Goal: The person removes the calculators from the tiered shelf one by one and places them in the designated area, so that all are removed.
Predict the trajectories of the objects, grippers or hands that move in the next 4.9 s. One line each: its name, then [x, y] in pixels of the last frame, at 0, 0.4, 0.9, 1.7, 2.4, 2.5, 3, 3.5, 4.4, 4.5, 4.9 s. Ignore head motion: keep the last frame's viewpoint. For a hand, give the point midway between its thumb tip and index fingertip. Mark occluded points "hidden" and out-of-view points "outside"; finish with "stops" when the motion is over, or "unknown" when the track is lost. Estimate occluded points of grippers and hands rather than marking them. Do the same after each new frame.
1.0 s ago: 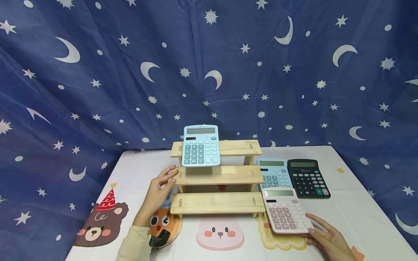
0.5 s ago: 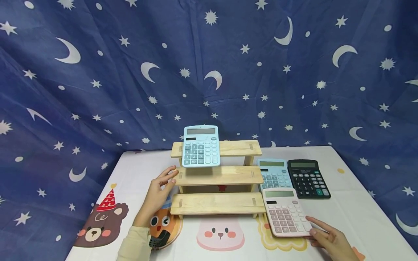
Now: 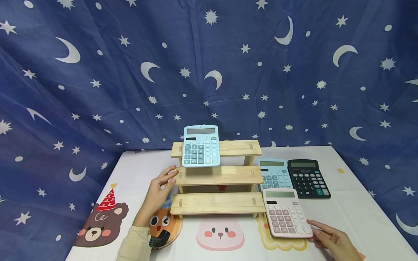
right hand: [312, 226] [314, 227] [316, 220] [302, 204] [283, 191] [280, 189] [266, 180] [257, 172] [243, 164] [240, 163] [229, 159]

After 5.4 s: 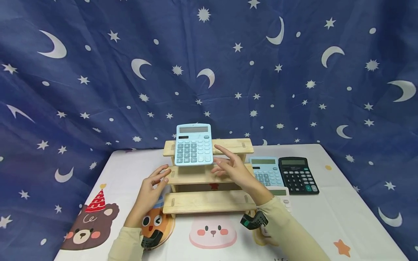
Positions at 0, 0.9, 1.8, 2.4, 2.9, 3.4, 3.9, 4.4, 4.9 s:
light blue calculator: [194, 144] [194, 144] [194, 146] [196, 151] [201, 154] [208, 158] [213, 164] [220, 169] [229, 173]
right hand: [215, 152] [209, 151] [210, 154] [214, 158] [220, 161] [227, 166] [234, 171] [241, 176] [250, 181]

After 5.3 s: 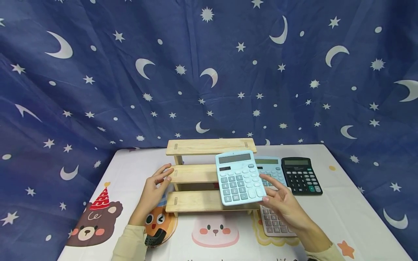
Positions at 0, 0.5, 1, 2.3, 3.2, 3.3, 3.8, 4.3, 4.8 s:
light blue calculator: [240, 177] [249, 183] [257, 188] [281, 197] [295, 204] [297, 204] [302, 207] [310, 208] [318, 209]
right hand: [260, 185] [269, 192] [278, 197] [303, 208] [318, 217] [319, 218] [325, 221] unknown

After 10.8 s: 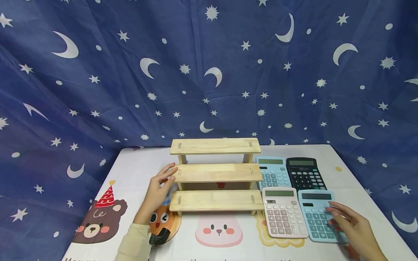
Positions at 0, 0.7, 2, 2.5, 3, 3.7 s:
right hand: [330, 206] [313, 195] [287, 180] [281, 174] [273, 170] [262, 163]

